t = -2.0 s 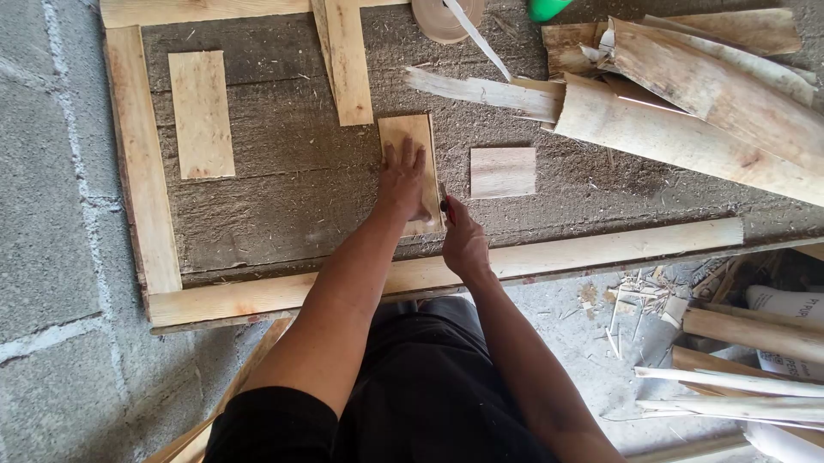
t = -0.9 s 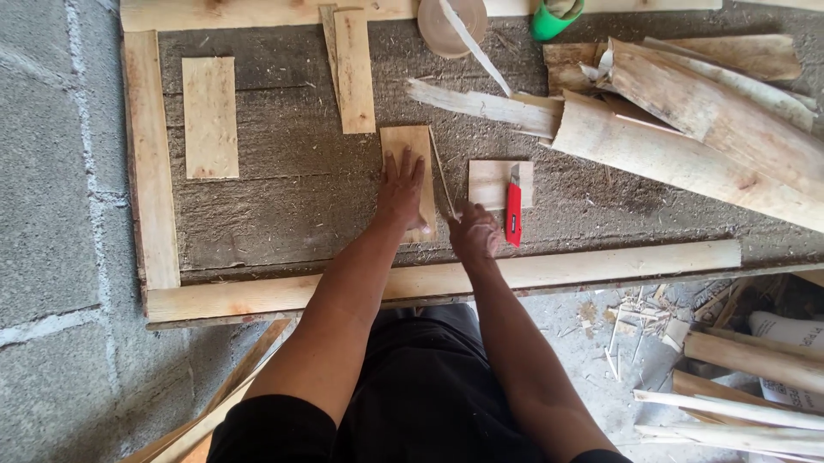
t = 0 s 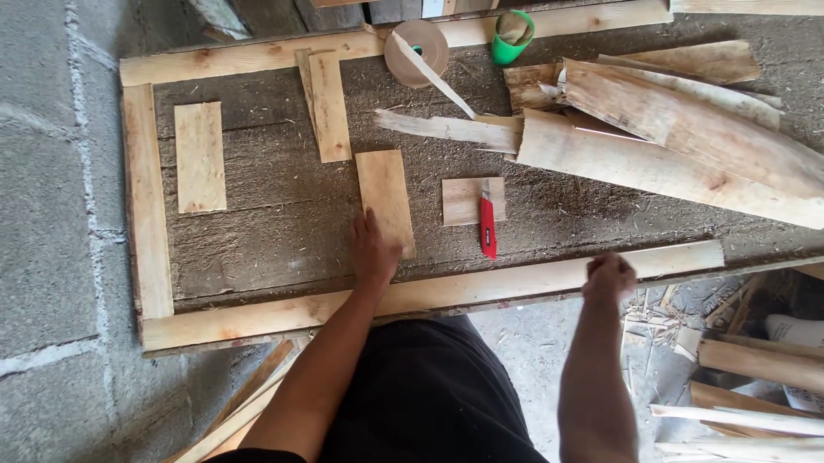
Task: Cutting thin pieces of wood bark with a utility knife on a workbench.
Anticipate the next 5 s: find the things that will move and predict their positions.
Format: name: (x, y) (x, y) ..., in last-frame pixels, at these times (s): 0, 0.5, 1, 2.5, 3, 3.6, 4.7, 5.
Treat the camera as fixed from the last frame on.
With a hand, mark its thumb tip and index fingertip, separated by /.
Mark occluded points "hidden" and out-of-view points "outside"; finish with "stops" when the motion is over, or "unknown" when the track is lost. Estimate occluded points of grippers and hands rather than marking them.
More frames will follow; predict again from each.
red utility knife: (488, 223) (488, 223) (488, 223) (488, 223) (482, 211) (429, 205) (527, 202) (494, 218)
tan rectangular bark piece: (384, 203) (385, 210) (385, 214) (175, 154) (178, 162) stops
small squarish wood piece: (472, 201) (472, 201) (472, 201) (472, 201) (472, 201) (460, 205) (518, 200) (519, 206)
thin bark sliver: (591, 297) (695, 354) hidden hidden hidden hidden hidden hidden
left hand: (402, 246)/(368, 208) (393, 251)/(364, 236) (378, 244)/(374, 244) (157, 167)/(139, 167) (319, 239)/(315, 234) (353, 254)/(345, 235) (387, 243)/(381, 220) (389, 242)/(384, 220)
right hand: (607, 250)/(607, 254) (700, 303)/(700, 306) (517, 251)/(517, 245) (386, 233)/(392, 227) (466, 228)/(479, 217) (427, 226)/(430, 188) (500, 232)/(544, 196) (503, 221)/(507, 205)

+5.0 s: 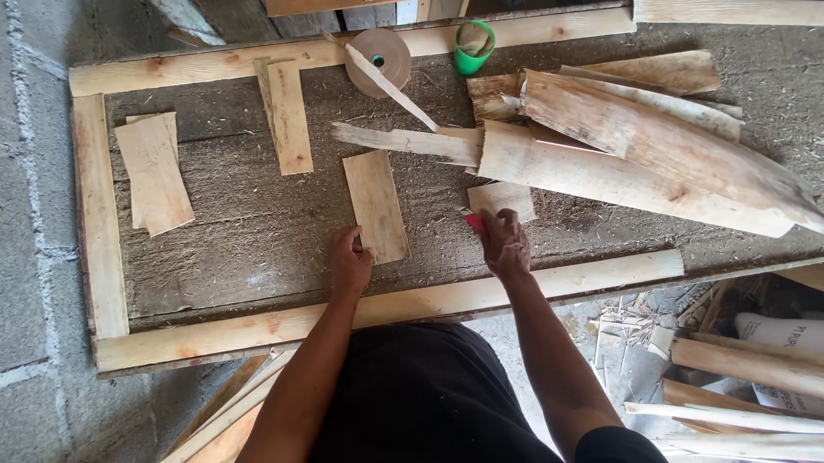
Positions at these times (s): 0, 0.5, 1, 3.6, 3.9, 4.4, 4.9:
long bark sheet with a dark-stained end: (664, 139) (664, 139) (664, 139) hidden (405, 186) (337, 185) (289, 179)
wide pale curved bark sheet: (631, 181) (637, 186) (643, 189) hidden (658, 178) stops
left hand: (366, 251)/(360, 229) (370, 255)/(362, 232) (372, 252)/(363, 230) (347, 219)/(345, 205) (300, 222)/(309, 215) (259, 239)/(267, 232) (223, 249)/(230, 237)
right hand: (480, 228)/(483, 211) (564, 171)/(553, 175) (561, 167)/(573, 179) unknown

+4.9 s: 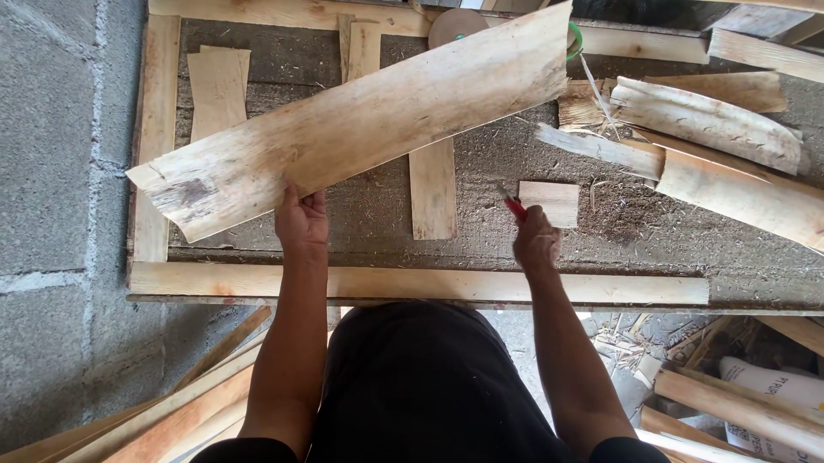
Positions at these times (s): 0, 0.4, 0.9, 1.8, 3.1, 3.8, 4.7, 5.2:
red utility knife: (515, 208) (457, 205) (494, 211) (738, 313) (512, 190) (528, 192) (539, 192) (504, 191)
rectangular bark piece with dark smudges: (433, 189) (433, 189) (456, 194) (717, 258) (444, 181) (451, 184) (458, 182) (430, 190)
long bark sheet with a dark-stained end: (360, 126) (367, 131) (360, 133) (476, 194) (503, 206) (506, 203) (531, 203) (525, 202)
left hand: (286, 183)/(292, 173) (291, 185)/(296, 178) (289, 187)/(293, 180) (393, 208)/(402, 208) (381, 186)/(380, 173) (346, 193)/(344, 180) (366, 184)/(366, 175) (369, 190)/(368, 185)
right hand: (519, 219)/(525, 221) (443, 216)/(458, 219) (475, 220)/(479, 225) (708, 324)/(723, 324) (499, 201)/(505, 196) (503, 199)/(508, 193) (514, 196)/(518, 187) (484, 200)/(489, 192)

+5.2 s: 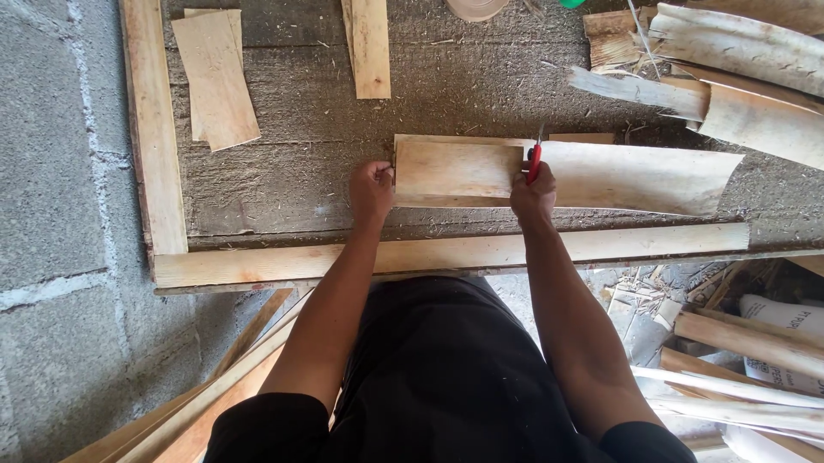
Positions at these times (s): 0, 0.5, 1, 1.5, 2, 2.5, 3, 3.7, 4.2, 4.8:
left hand: (392, 172)/(390, 166) (397, 171)/(391, 169) (397, 172)/(392, 171) (395, 169)/(391, 168) (396, 172)/(389, 172) (395, 183)/(389, 182) (398, 182)/(395, 184) (409, 185)/(393, 159) stops
right hand: (519, 176)/(524, 166) (515, 173)/(521, 172) (512, 173)/(519, 171) (511, 172)/(521, 168) (510, 173)/(520, 168) (511, 175)/(520, 171) (515, 176)/(523, 171) (515, 177)/(526, 170) (543, 188)/(548, 163) (529, 187)/(528, 172)

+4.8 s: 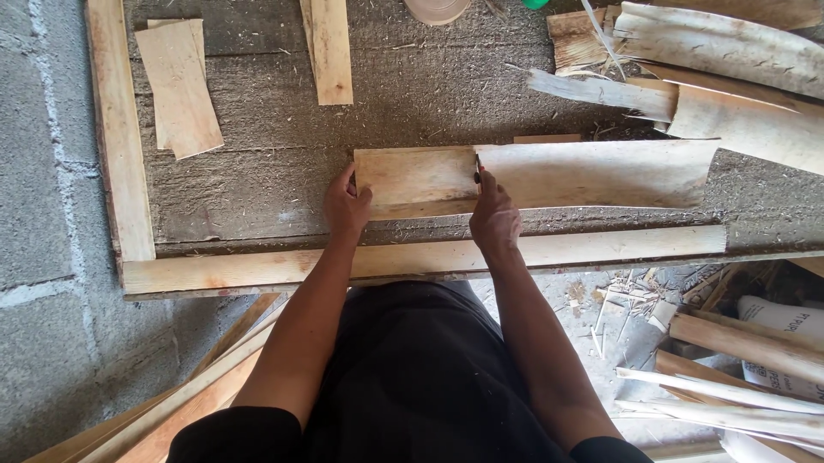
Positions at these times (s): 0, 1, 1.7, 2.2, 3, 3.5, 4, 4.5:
rectangular bark piece with dark smudges: (416, 176) (414, 174) (412, 175) (366, 146) (453, 179) (455, 177) (454, 174) (452, 171)
left hand: (369, 190)/(353, 164) (363, 186)/(355, 182) (362, 186)/(344, 174) (370, 202)/(362, 191) (452, 253)/(462, 180) (468, 243)/(469, 178) (458, 225)/(469, 179) (442, 204)/(469, 176)

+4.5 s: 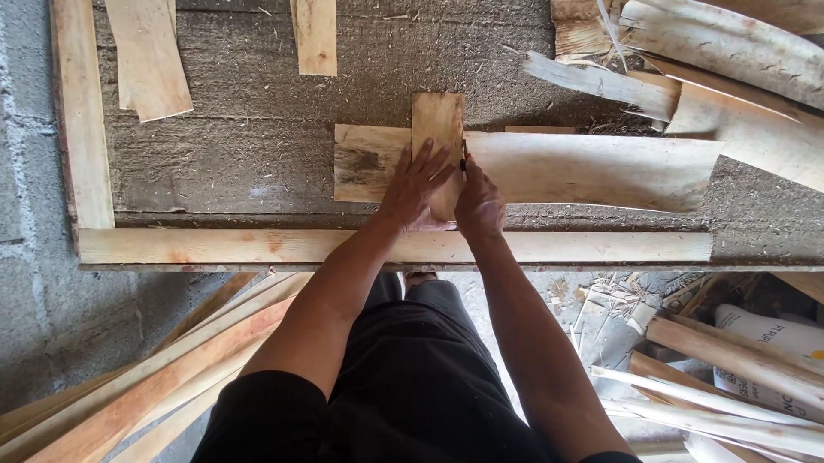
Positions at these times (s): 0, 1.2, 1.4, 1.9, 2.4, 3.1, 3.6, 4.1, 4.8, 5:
red utility knife: (465, 159) (474, 152) (475, 155) (478, 156) (475, 157) (473, 156) (467, 156) (467, 166) (466, 206) (466, 210)
left hand: (425, 190)/(454, 162) (450, 209)/(460, 156) (447, 237)/(459, 160) (443, 234)/(461, 160) (441, 232)/(460, 161) (447, 223)/(460, 158) (447, 226)/(458, 156) (439, 204)/(461, 159) (450, 229)/(459, 159) (450, 227)/(458, 161)
right hand: (469, 175)/(468, 160) (484, 160)/(477, 150) (484, 162)/(478, 153) (487, 163)/(480, 153) (485, 168)/(476, 152) (480, 167)/(475, 150) (475, 165)/(470, 149) (473, 180)/(469, 163) (476, 224)/(468, 205) (475, 229)/(468, 207)

